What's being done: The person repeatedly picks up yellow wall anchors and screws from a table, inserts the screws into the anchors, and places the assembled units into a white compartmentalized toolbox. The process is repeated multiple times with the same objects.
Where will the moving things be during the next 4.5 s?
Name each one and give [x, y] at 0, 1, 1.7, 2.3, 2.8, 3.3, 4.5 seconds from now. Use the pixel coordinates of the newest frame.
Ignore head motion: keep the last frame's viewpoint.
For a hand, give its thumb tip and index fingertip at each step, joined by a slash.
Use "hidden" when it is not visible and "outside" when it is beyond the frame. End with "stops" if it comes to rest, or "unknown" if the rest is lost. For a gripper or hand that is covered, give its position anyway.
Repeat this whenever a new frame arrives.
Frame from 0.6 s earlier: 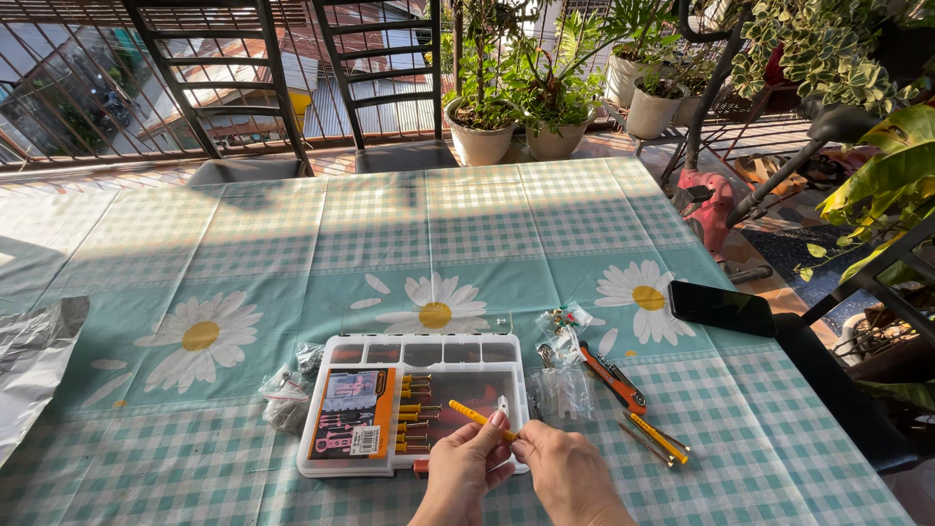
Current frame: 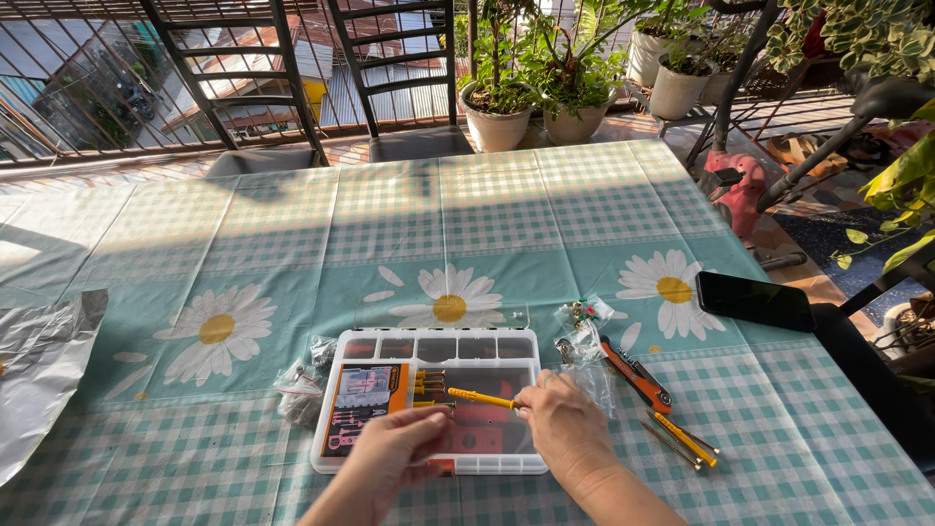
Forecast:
yellow wall anchor with screw inserted: [484, 397] [440, 402] [442, 404] [440, 402] [444, 400] [472, 390] [456, 401]
left hand: [435, 418]/[447, 413] [358, 407]/[372, 399] [369, 408]/[382, 400] [368, 409]/[380, 400] [374, 404]/[384, 395] [430, 394]/[435, 389] [434, 410]/[438, 401]
right hand: [521, 411]/[518, 403] [473, 401]/[473, 400] [467, 407]/[471, 402] [471, 409]/[474, 402] [476, 405]/[476, 397] [497, 418]/[505, 407] [461, 439]/[464, 413]

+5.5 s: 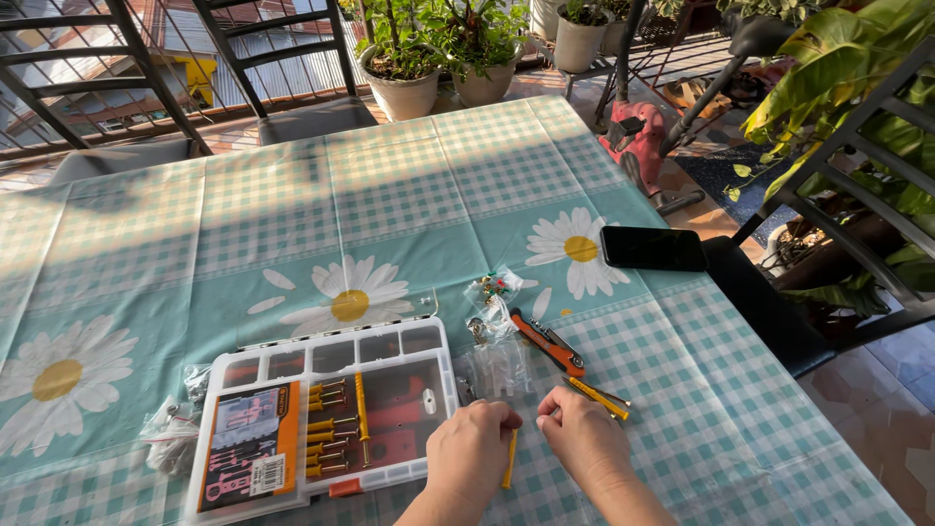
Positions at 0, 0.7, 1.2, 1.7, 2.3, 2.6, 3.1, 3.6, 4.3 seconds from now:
yellow wall anchor: hidden [495, 413] [521, 428] [409, 390] [417, 392] [394, 374] [385, 376] [367, 380] [367, 378]
long metal screw: [608, 394] [598, 395] [590, 395] [467, 419] [454, 407] [447, 399] hidden hidden hidden
left hand: [507, 428]/[513, 425] [503, 457]/[507, 423] [509, 421]/[508, 411] [404, 377]/[408, 370] [424, 377]/[423, 362] [416, 368]/[409, 349] [414, 364]/[400, 346] [407, 358]/[397, 348] [403, 355]/[401, 344]
right hand: [542, 420]/[549, 415] [618, 404]/[619, 407] [611, 419]/[612, 417] [492, 449]/[499, 435] [463, 408]/[476, 397] [434, 411]/[456, 380] [438, 398]/[456, 384] [423, 397]/[442, 385] [421, 392]/[446, 392]

